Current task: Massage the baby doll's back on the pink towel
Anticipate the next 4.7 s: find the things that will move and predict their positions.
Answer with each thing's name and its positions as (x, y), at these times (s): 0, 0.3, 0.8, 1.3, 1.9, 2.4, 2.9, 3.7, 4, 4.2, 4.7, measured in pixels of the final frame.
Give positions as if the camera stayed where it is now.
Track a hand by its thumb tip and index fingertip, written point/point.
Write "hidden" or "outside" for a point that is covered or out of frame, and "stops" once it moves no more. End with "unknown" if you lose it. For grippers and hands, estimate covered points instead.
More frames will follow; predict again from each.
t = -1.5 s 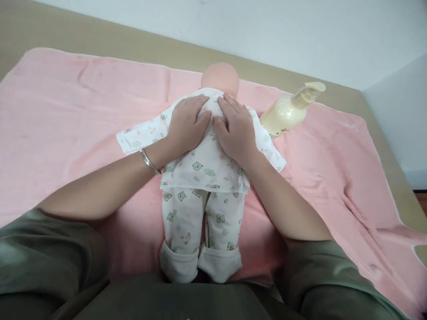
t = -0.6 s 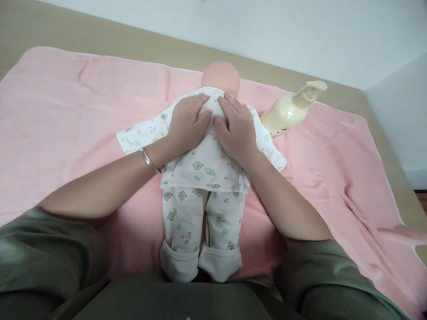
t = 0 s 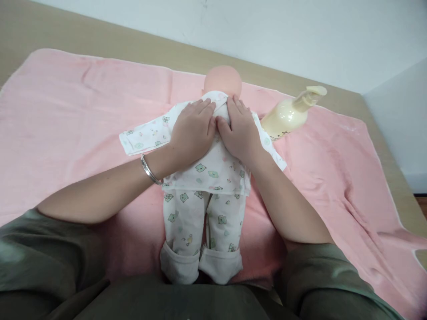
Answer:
left hand: (213, 116)/(218, 105) (211, 116)/(213, 101) (217, 125)/(216, 106) (213, 114)/(212, 102) (212, 108)/(213, 104) (214, 121)/(219, 107) (203, 111)/(209, 104) (203, 110)/(211, 108) stops
right hand: (218, 116)/(226, 96) (217, 122)/(221, 103) (223, 114)/(226, 97) (220, 121)/(223, 103) (215, 130)/(217, 111) (222, 117)/(228, 101) (213, 123)/(213, 100) (226, 116)/(211, 100) (221, 120)/(212, 102) (224, 119)/(213, 98) (218, 122)/(215, 93)

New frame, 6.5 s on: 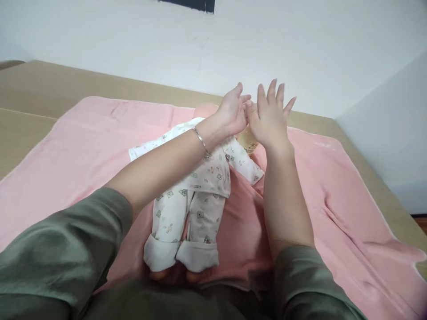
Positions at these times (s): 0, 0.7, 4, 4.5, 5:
left hand: (239, 85)/(259, 87) (206, 99)/(214, 101) unknown
right hand: (249, 98)/(256, 83) (252, 110)/(255, 118) unknown

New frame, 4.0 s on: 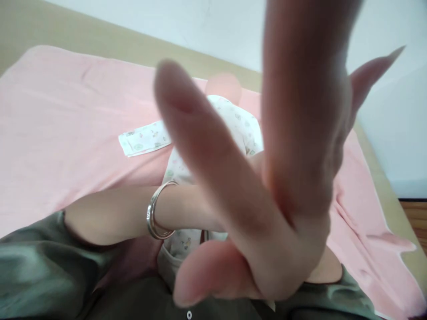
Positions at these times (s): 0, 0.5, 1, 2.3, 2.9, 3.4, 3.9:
baby doll in white patterned pajamas: (187, 169) (187, 169) (187, 169) (205, 174) stops

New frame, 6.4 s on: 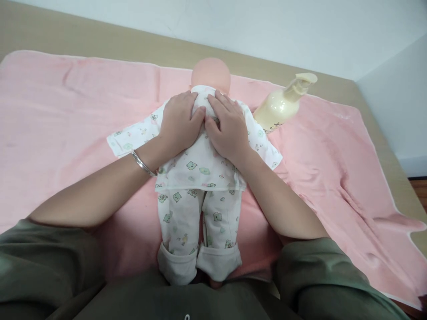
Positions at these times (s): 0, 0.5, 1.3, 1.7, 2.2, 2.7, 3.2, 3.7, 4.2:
left hand: (204, 105)/(205, 91) (211, 125)/(214, 100) (203, 108)/(201, 95) (210, 120)/(214, 102) (206, 108)/(204, 94) (212, 124)/(217, 104) (209, 110)/(201, 93) unknown
right hand: (207, 116)/(205, 96) (215, 109)/(213, 93) (209, 119)/(203, 100) (214, 115)/(213, 95) (208, 125)/(201, 104) (216, 112)/(211, 93) (212, 114)/(209, 97) (207, 121)/(200, 101) (216, 109)/(213, 96)

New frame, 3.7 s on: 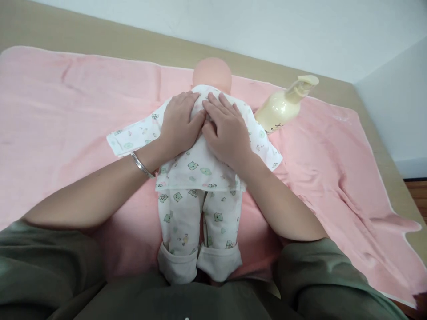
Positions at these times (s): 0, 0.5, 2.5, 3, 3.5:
right hand: (208, 121)/(202, 101) (218, 109)/(215, 97) (203, 128)/(197, 105) (204, 130)/(194, 108) (207, 125)/(196, 109)

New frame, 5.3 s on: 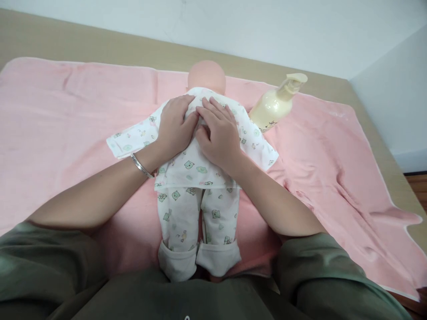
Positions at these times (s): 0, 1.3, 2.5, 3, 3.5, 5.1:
left hand: (199, 107)/(202, 103) (199, 104)/(199, 100) (198, 105)/(200, 100) (208, 126)/(207, 103) unknown
right hand: (203, 126)/(191, 109) (202, 125)/(192, 108) (203, 126)/(191, 109) (211, 108)/(210, 91) (198, 118)/(195, 102) (200, 122)/(194, 102)

